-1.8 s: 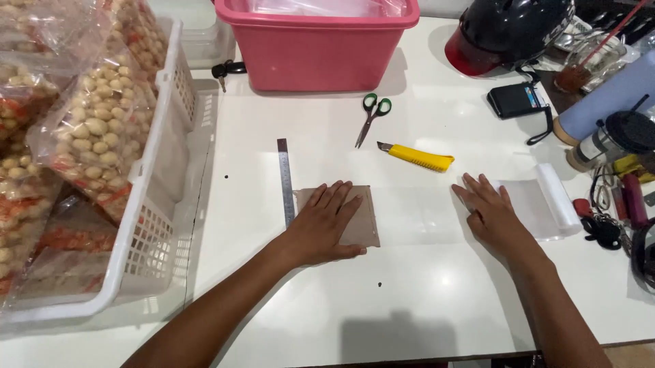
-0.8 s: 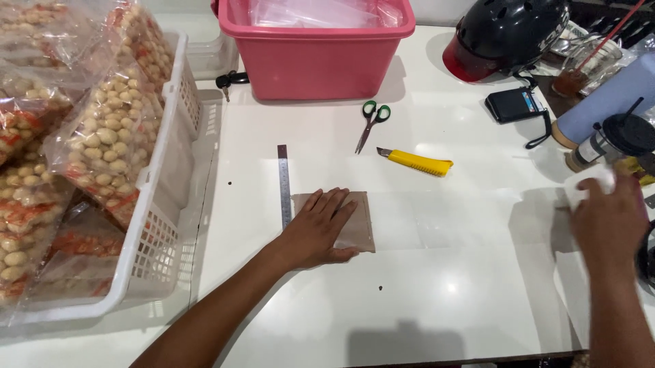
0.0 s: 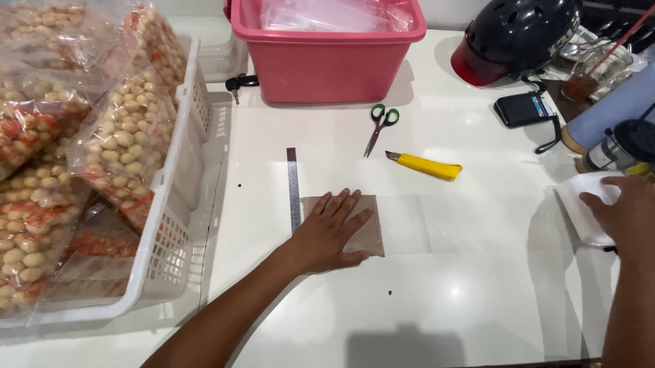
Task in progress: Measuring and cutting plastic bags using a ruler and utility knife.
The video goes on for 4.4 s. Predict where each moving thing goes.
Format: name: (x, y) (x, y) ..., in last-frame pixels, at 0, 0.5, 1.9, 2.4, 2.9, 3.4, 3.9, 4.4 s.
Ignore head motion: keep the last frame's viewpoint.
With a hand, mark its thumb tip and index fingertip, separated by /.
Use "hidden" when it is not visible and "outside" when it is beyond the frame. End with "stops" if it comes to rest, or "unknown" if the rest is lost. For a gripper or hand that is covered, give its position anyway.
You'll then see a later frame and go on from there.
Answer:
folded roll of clear plastic: (598, 206) (610, 211) hidden hidden (618, 200) (610, 201) (609, 202) (593, 203)
right hand: (580, 193)/(604, 180) (541, 221)/(525, 184) unknown

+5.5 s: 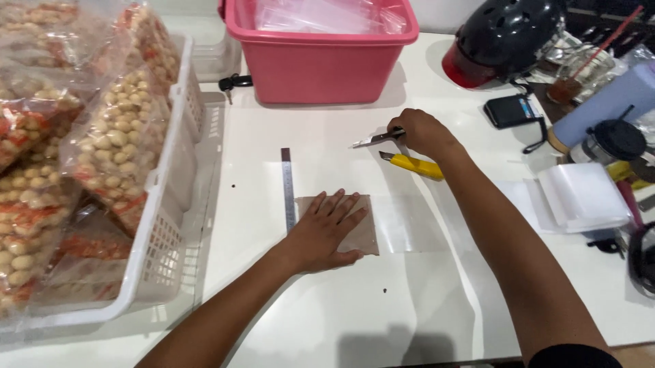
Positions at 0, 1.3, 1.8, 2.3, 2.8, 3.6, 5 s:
green-handled scissors: (381, 137) (406, 309) (395, 286) (393, 287) (390, 270) (388, 259) (385, 251)
left hand: (362, 254)/(366, 211) (367, 242)/(362, 200) (368, 239)/(362, 199) (370, 239)/(362, 199) (372, 243)/(362, 199) (372, 244)/(363, 198) (372, 249)/(364, 202)
right hand: (401, 138)/(388, 132) (410, 309)/(398, 329) (394, 285)/(389, 308) (389, 288)/(393, 307) (385, 269)/(387, 289) (386, 255)/(378, 280) (383, 240)/(377, 274)

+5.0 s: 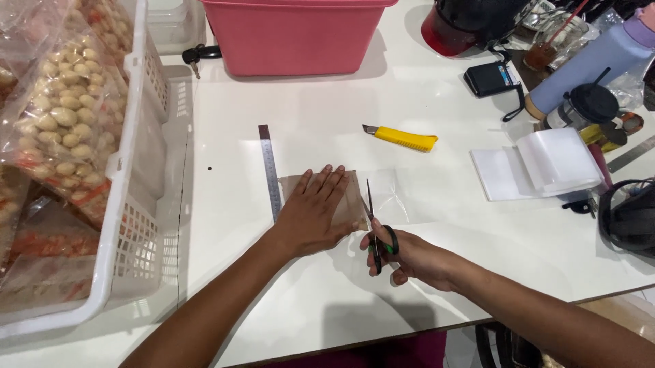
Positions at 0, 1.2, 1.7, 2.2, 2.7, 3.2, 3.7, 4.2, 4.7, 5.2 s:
green-handled scissors: (374, 227) (401, 174) (367, 148) (365, 135) (370, 138) stops
right hand: (371, 216)/(366, 250) (398, 197)/(416, 190) (381, 161)/(384, 159) (374, 160)/(373, 154) (362, 222)/(357, 184) (366, 217)/(357, 185) (370, 214)/(358, 181) (386, 156)/(386, 138) (385, 139)/(389, 128) (387, 137)/(391, 127)

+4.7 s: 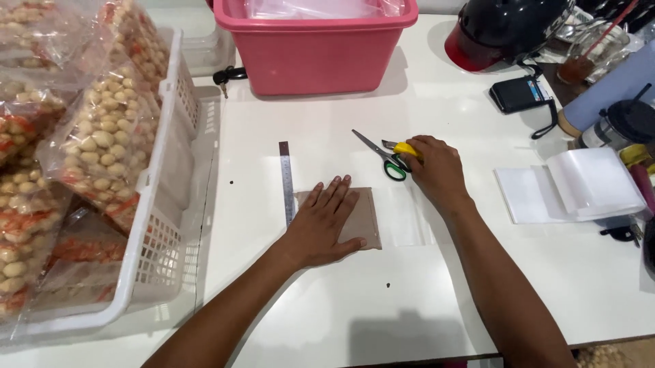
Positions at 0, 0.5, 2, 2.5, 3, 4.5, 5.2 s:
yellow utility knife: (411, 151) (415, 151) (397, 191) (398, 192) (399, 191) (406, 184) (391, 223)
steel ruler: (288, 187) (288, 187) (283, 190) (271, 174) (268, 173) (369, 220) (367, 219)
left hand: (365, 239)/(357, 194) (365, 239)/(357, 194) (290, 179)/(290, 160) (269, 184)/(262, 155) (265, 181)/(259, 154) (380, 246)/(366, 194) (379, 250)/(363, 190)
right hand: (404, 154)/(408, 143) (405, 153)/(409, 142) (378, 212)/(394, 188) (379, 214)/(394, 190) (378, 213)/(394, 191) (397, 189)/(398, 184) (385, 214)/(383, 200)

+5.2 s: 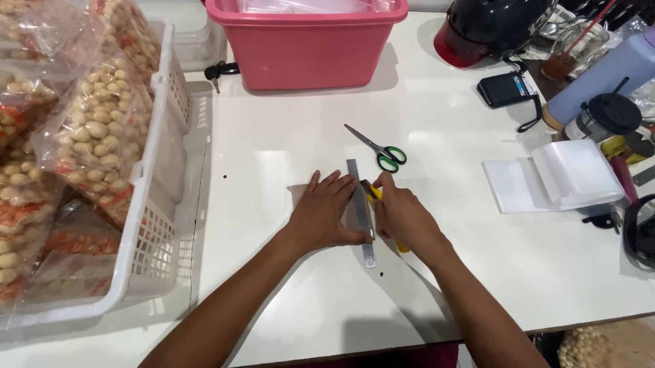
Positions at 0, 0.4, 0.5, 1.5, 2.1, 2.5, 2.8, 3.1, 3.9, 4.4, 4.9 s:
yellow utility knife: (385, 214) (387, 237) (386, 251) (396, 191) (385, 209) (380, 214) (378, 214) (378, 230) (386, 226) (387, 186) (390, 186)
steel ruler: (361, 213) (363, 212) (362, 213) (357, 215) (357, 214) (357, 216) (356, 213) (357, 215) (356, 215) (352, 213) (349, 218)
left hand: (373, 242)/(357, 185) (373, 244)/(357, 186) (373, 244)/(358, 186) (369, 243)/(356, 182) (372, 243)/(355, 181) (372, 244)/(354, 181) (371, 242)/(354, 180) (371, 244)/(354, 180) (371, 245)/(353, 180) (366, 245)/(353, 182) (360, 251)/(354, 185)
right hand: (378, 207)/(377, 194) (382, 228)/(381, 218) (386, 246)/(384, 237) (369, 193)/(392, 172) (379, 200)/(379, 186) (376, 204)/(375, 191) (374, 204)/(372, 194) (379, 227)/(375, 217) (383, 226)/(379, 214) (359, 194)/(384, 172) (358, 197)/(385, 174)

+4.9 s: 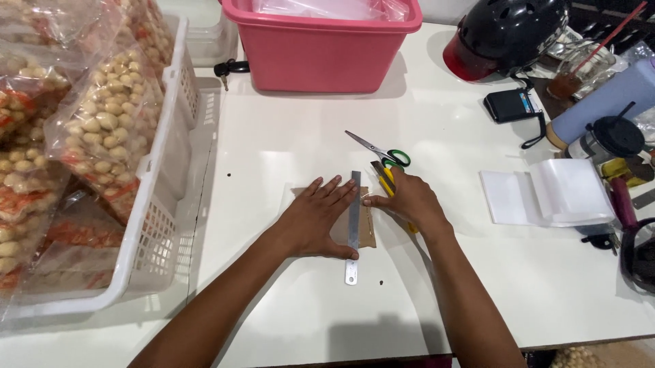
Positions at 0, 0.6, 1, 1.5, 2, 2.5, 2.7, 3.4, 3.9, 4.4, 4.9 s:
yellow utility knife: (394, 195) (383, 224) (379, 221) (393, 203) (391, 192) (399, 190) (395, 197) (370, 206) stops
steel ruler: (354, 226) (355, 224) (357, 224) (354, 225) (350, 225) (339, 208) stops
clear plastic bag piece: (325, 217) (325, 217) (325, 217) (325, 217) (316, 215) (312, 211) (318, 212) (338, 196) (343, 183) (352, 181) (353, 183)
left hand: (361, 259)/(358, 191) (363, 255)/(357, 190) (369, 255)/(357, 191) (368, 256)/(356, 190) (360, 261)/(353, 191) (343, 215)/(339, 169) (317, 191)/(331, 160) (317, 168)/(303, 140) (320, 188)/(316, 157) (320, 169)/(317, 167) (326, 171)/(317, 172)
right hand: (362, 204)/(390, 182) (379, 219)/(381, 204) (374, 216)/(375, 206) (378, 206)/(390, 188) (363, 201)/(387, 184) (375, 190)/(397, 176) (383, 184)/(390, 176) (359, 183)/(359, 174) (367, 178)/(371, 173) (380, 172)/(386, 166) (385, 172)/(388, 164)

